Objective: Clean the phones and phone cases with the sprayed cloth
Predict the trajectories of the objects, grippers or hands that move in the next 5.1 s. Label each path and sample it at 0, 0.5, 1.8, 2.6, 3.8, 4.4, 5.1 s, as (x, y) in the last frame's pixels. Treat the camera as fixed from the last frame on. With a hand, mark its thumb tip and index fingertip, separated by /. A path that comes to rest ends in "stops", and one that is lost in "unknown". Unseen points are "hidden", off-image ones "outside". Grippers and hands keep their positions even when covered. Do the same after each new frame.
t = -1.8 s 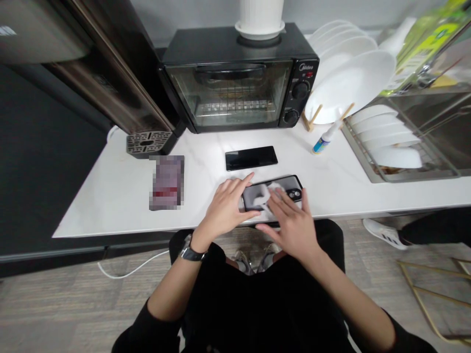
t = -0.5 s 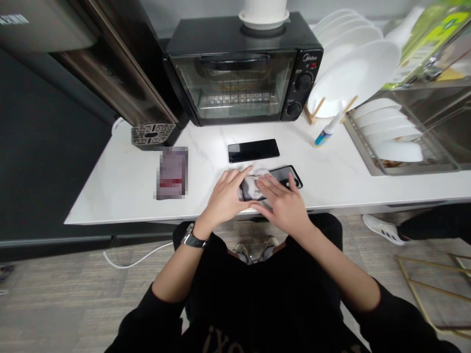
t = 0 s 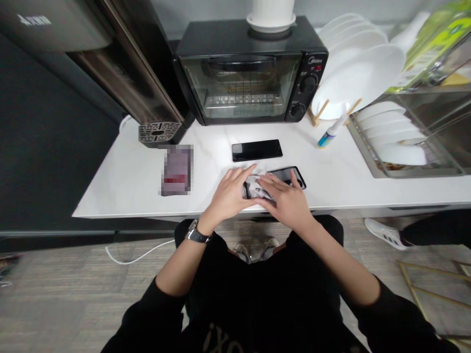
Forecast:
white cleaning cloth: (257, 186) (255, 187) (280, 179) (278, 176) (281, 182) (280, 176) (254, 182)
right hand: (255, 202)/(257, 183) (248, 205)/(250, 187) (270, 199)/(281, 179) (275, 187)/(279, 174) (282, 199)/(284, 183) (276, 190)/(279, 179) (243, 210)/(245, 188)

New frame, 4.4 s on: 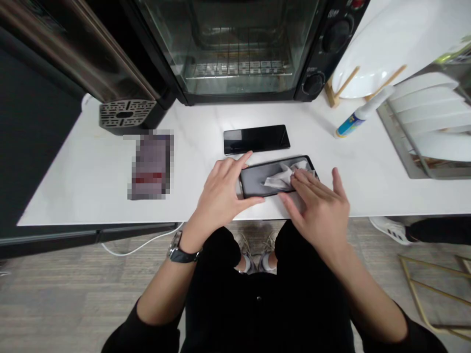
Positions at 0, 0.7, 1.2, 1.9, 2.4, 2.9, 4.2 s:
white cleaning cloth: (286, 176) (252, 184) (255, 189) (265, 180) (269, 187) (277, 171) (249, 184)
left hand: (263, 200)/(255, 154) (258, 196)/(255, 154) (258, 198)/(255, 157) (260, 196)/(254, 157) (252, 194)/(251, 157) (260, 197)/(255, 157) (252, 194)/(250, 159)
right hand: (281, 196)/(284, 180) (237, 223)/(239, 192) (243, 233)/(245, 200) (258, 196)/(261, 175) (267, 203)/(268, 184) (265, 192)/(271, 171) (234, 215)/(240, 187)

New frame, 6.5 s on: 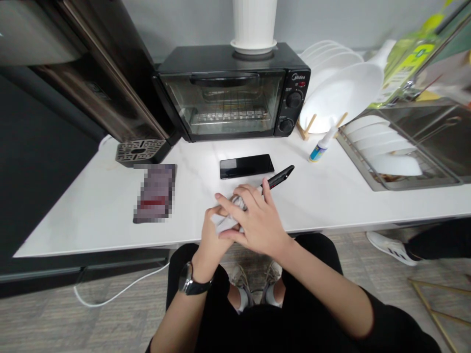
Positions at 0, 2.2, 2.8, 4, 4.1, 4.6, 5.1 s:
white cleaning cloth: (230, 215) (228, 217) hidden (249, 209) (269, 190) (251, 204) (241, 211)
right hand: (218, 235)/(220, 194) (208, 223)/(222, 206) (228, 200)/(233, 204) (243, 188)/(241, 188) (266, 171)/(260, 175) (248, 183)/(243, 179) (240, 190)/(235, 184)

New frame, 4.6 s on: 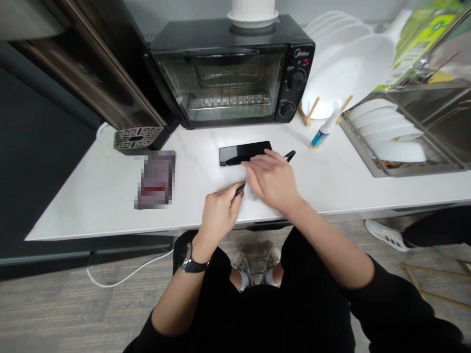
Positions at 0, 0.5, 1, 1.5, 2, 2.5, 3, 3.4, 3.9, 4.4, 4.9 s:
white cleaning cloth: (250, 190) (240, 197) (235, 205) hidden hidden hidden (245, 184) (267, 165) (276, 163) (255, 175) (240, 185)
left hand: (239, 194)/(243, 194) (236, 197)/(241, 199) (236, 197)/(240, 202) (237, 194)/(239, 200) (237, 194)/(240, 199) (239, 193)/(243, 196) (241, 191)/(244, 189) (245, 189)/(247, 184) (245, 190)/(248, 185) (244, 190)/(245, 191) (240, 193)/(241, 199)
right hand: (247, 169)/(242, 166) (238, 176)/(234, 171) (231, 183)/(225, 177) (228, 181)/(228, 181) (228, 178)/(228, 181) (241, 169)/(238, 174) (247, 165)/(242, 170) (269, 148)/(262, 158) (276, 148)/(269, 160) (255, 161)/(256, 172) (243, 171)/(248, 180)

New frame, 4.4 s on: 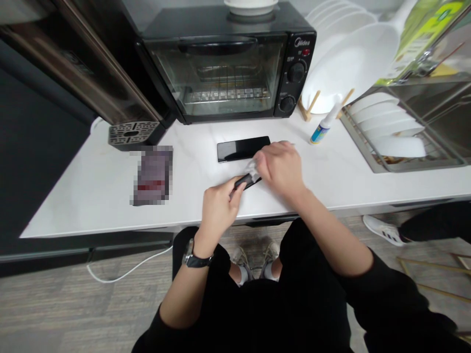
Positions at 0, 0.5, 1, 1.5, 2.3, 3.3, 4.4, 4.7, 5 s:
translucent phone case with black rim: (259, 176) (263, 169) (264, 167) (266, 167) (264, 167) (274, 167) (247, 168) (249, 150) (250, 122)
white cleaning cloth: (253, 171) (238, 181) (228, 183) hidden hidden hidden (261, 163) (260, 143) (264, 122)
left hand: (242, 186)/(243, 187) (238, 189)/(239, 195) (235, 193)/(235, 200) (237, 191)/(238, 192) (237, 189)/(235, 191) (241, 189)/(246, 188) (244, 169)/(243, 168) (258, 144)/(261, 143) (256, 140)/(257, 142)
right hand: (253, 156)/(254, 167) (241, 166)/(246, 175) (216, 180)/(228, 181) (225, 168)/(231, 174) (210, 178)/(222, 183) (235, 175)/(241, 174) (265, 158)/(254, 146) (268, 141)/(258, 118) (270, 112)/(263, 95)

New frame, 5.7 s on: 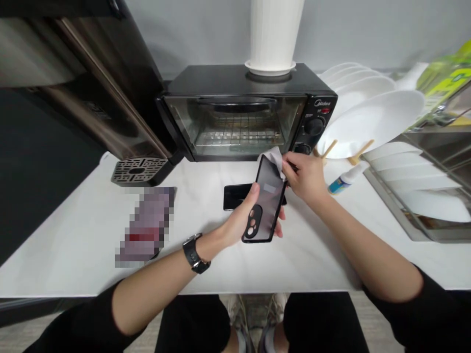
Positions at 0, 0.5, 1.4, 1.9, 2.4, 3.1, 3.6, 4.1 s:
translucent phone case with black rim: (266, 198) (265, 198) (267, 207) (266, 210) (264, 213) (261, 204) stops
white cleaning cloth: (275, 159) (276, 163) (275, 165) (274, 171) (278, 178) (265, 166) stops
left hand: (259, 178)/(287, 194) (258, 174)/(285, 193) (265, 181)/(290, 203) (263, 179)/(290, 204) (263, 182)/(289, 207) (255, 176)/(286, 200) stops
right hand: (278, 160)/(278, 171) (277, 161)/(283, 171) (276, 166)/(280, 175) (270, 166)/(278, 176) (269, 169)/(280, 179) (272, 169)/(261, 163) (272, 168)/(262, 165) (271, 168)/(263, 167)

